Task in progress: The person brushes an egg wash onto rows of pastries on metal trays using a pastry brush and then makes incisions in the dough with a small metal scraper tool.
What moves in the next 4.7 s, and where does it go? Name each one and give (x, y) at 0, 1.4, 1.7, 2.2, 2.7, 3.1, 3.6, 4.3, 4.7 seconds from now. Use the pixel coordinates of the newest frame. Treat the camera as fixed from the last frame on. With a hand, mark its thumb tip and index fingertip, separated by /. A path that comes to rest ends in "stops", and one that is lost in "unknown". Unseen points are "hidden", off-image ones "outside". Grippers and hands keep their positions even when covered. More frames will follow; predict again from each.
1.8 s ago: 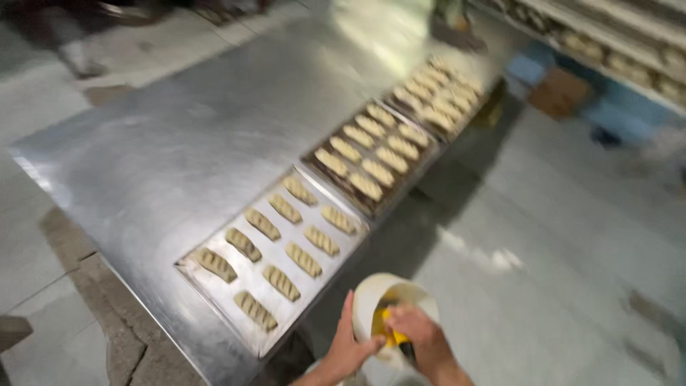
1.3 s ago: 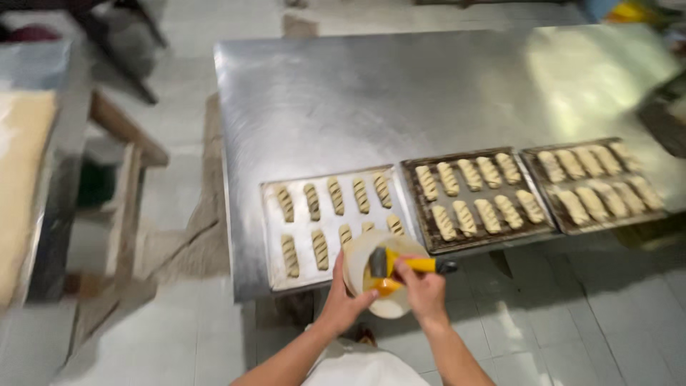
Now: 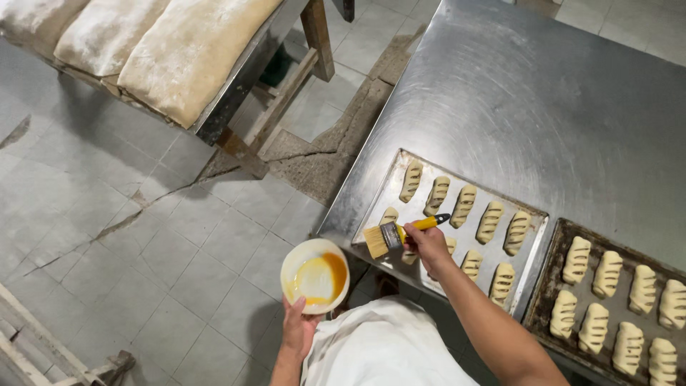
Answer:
white plastic bowl of egg wash: (314, 277) (292, 303) (295, 304) (298, 330) (337, 318) (369, 318) (381, 311) (345, 340) (345, 340)
yellow-handled pastry brush: (404, 232) (438, 158) (446, 178) (449, 160) (400, 257) (378, 317) (430, 256) (448, 239) (470, 250)
left hand: (302, 298)/(295, 282) (291, 324)/(274, 313) (294, 326)/(274, 316) (298, 351)/(279, 335) (337, 349)/(304, 335) (383, 349)/(335, 336) (388, 340)/(349, 331) (348, 370)/(321, 362) (350, 371)/(321, 362)
right hand: (407, 225)/(406, 227) (443, 180)/(438, 176) (449, 192)/(448, 187) (449, 164)/(451, 158) (405, 265)/(404, 258) (383, 326)/(382, 318) (431, 256)/(429, 256) (443, 256)/(440, 249) (466, 259)/(464, 251)

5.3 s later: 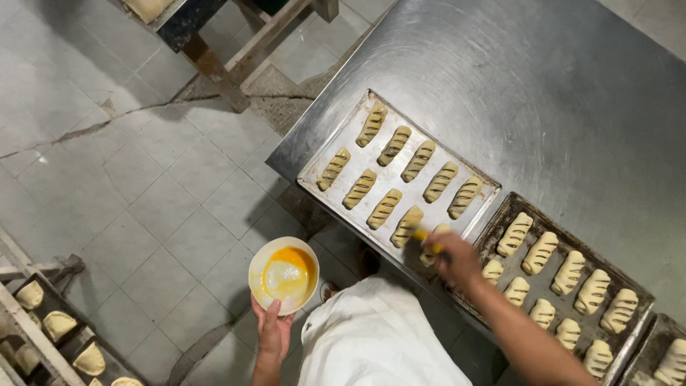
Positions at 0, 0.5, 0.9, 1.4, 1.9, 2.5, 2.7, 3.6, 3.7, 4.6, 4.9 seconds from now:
white plastic bowl of egg wash: (284, 276) (289, 279) (296, 283) (322, 273) (342, 244) (320, 245) (315, 251) (310, 252) (316, 255) (347, 295) (401, 307)
yellow-handled pastry brush: (426, 239) (430, 270) (455, 265) (387, 258) (363, 236) (441, 139) (407, 196) (475, 207) (501, 185) (477, 262) (415, 323)
left hand: (277, 299)/(256, 284) (281, 306)/(262, 285) (286, 310)/(267, 287) (311, 301)/(285, 279) (356, 272)/(302, 254) (314, 271)/(291, 260) (310, 275)/(286, 264) (306, 277)/(287, 262) (311, 279)/(290, 263) (343, 325)/(312, 303) (404, 341)/(362, 311)
right hand: (428, 242)/(426, 240) (446, 289)/(440, 283) (458, 268)/(458, 261) (396, 269)/(394, 263) (359, 237)/(359, 231) (442, 161)/(437, 152) (429, 191)/(416, 187) (478, 211)/(476, 206) (498, 190)/(498, 188) (475, 267)/(479, 261) (427, 326)/(420, 319)

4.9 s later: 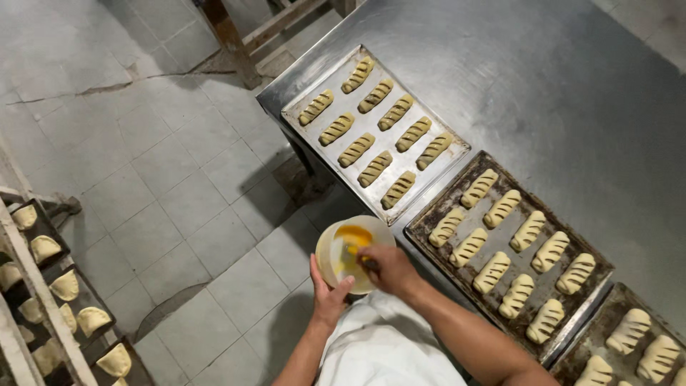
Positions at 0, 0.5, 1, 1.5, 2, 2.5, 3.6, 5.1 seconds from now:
white plastic bowl of egg wash: (352, 252) (372, 250) (350, 273) (354, 280) (352, 277) (348, 281) (319, 331) (407, 331)
yellow-handled pastry brush: (357, 255) (416, 234) (446, 251) (477, 195) (497, 218) (504, 234) (465, 286) (428, 338)
left hand: (348, 279)/(317, 256) (371, 271)/(334, 255) (349, 298)/(323, 283) (354, 306)/(329, 290) (352, 303)/(329, 287) (347, 307)/(324, 290) (315, 363)/(297, 340) (403, 358)/(364, 326)
right hand: (368, 260)/(361, 251) (422, 232)/(420, 230) (451, 258)/(447, 257) (478, 209)/(475, 208) (502, 232)/(498, 227) (508, 237)/(507, 230) (481, 294)/(473, 293) (425, 338)/(425, 331)

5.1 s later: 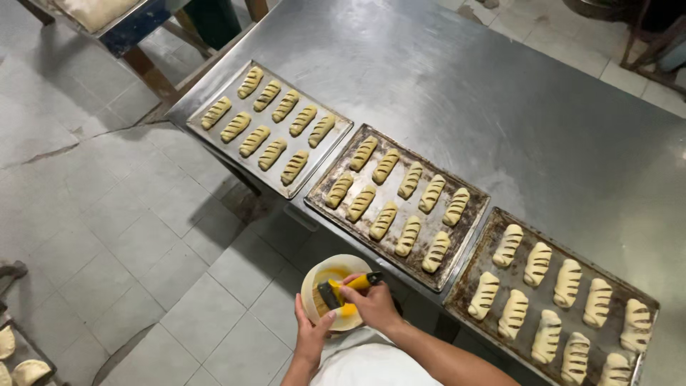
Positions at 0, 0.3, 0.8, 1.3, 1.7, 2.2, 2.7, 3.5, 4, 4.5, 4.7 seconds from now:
white plastic bowl of egg wash: (337, 292) (327, 288) (311, 303) (312, 298) (313, 293) (316, 296) (319, 298) (315, 306) (311, 307) (306, 319) (304, 320)
yellow-handled pastry brush: (347, 287) (397, 262) (409, 243) (434, 283) (453, 274) (479, 201) (482, 198) (442, 201) (445, 205) (438, 154) (423, 163)
left hand: (331, 314)/(299, 296) (315, 310)/(301, 295) (302, 329)/(291, 316) (305, 322)/(296, 310) (306, 316)/(296, 303) (311, 321)/(301, 308) (315, 323)/(302, 312) (314, 330)/(298, 319) (310, 332)/(295, 321) (305, 344)/(291, 330) (304, 345)/(289, 330)
right hand: (343, 287)/(344, 281) (404, 258)/(402, 255) (424, 261)/(408, 259) (445, 285)/(441, 281) (460, 273)/(456, 267) (482, 198)/(481, 198) (487, 206)/(482, 202) (448, 210)/(443, 208) (450, 202)/(447, 202) (436, 155)/(436, 154) (432, 171)/(425, 166)

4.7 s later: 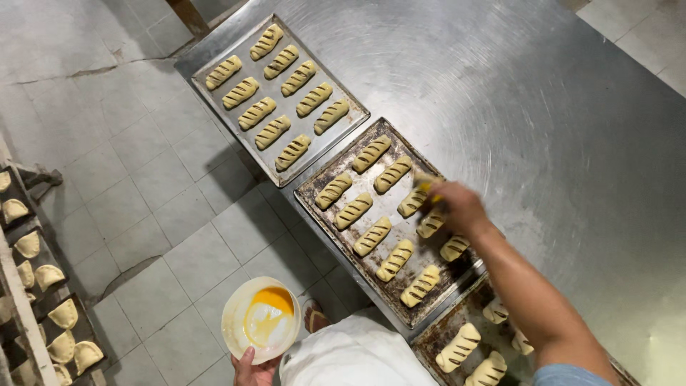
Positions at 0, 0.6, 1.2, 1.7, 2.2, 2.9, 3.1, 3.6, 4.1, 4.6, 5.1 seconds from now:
white plastic bowl of egg wash: (262, 320) (286, 287) (291, 278) (310, 256) (296, 257) (328, 300) (330, 324) (343, 339) (322, 348) (337, 364) (334, 365)
yellow-handled pastry brush: (429, 190) (348, 250) (284, 277) (396, 227) (430, 194) (334, 309) (343, 332) (409, 336) (442, 332) outside outside
left hand: (252, 349)/(245, 325) (273, 314)/(249, 300) (285, 301)/(256, 268) (297, 275)/(273, 255) (282, 279)/(268, 261) (316, 329)/(288, 294) (323, 356)/(289, 312) (323, 369)/(310, 335) (305, 381)/(297, 352) outside/(320, 372) outside/(321, 374)
right hand: (437, 202)/(431, 194) (351, 258)/(350, 251) (282, 282)/(283, 274) (403, 224)/(405, 220) (434, 213)/(431, 204) (340, 321)/(331, 310) (342, 343)/(343, 334) (423, 340)/(423, 333) (441, 353)/(438, 347) outside outside

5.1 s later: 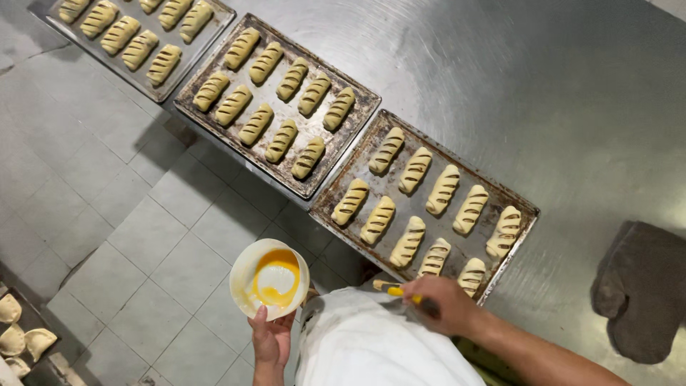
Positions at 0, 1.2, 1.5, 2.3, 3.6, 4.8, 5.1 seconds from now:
white plastic bowl of egg wash: (269, 279) (268, 329) (336, 322) (381, 317) (357, 290) (290, 246) (290, 251)
yellow-handled pastry brush: (403, 294) (425, 285) (351, 345) (489, 269) (419, 270) (400, 89) (370, 157)
left hand: (262, 308)/(260, 292) (265, 362)/(259, 341) (333, 357)/(304, 334) (370, 348)/(359, 324) (352, 322)/(323, 307) (282, 274)/(269, 261) (284, 276)/(271, 271)
right hand: (417, 285)/(410, 277) (438, 280)/(435, 270) (369, 350)/(368, 348) (498, 260)/(493, 257) (430, 278)/(429, 270) (394, 89)/(395, 86) (384, 160)/(374, 151)

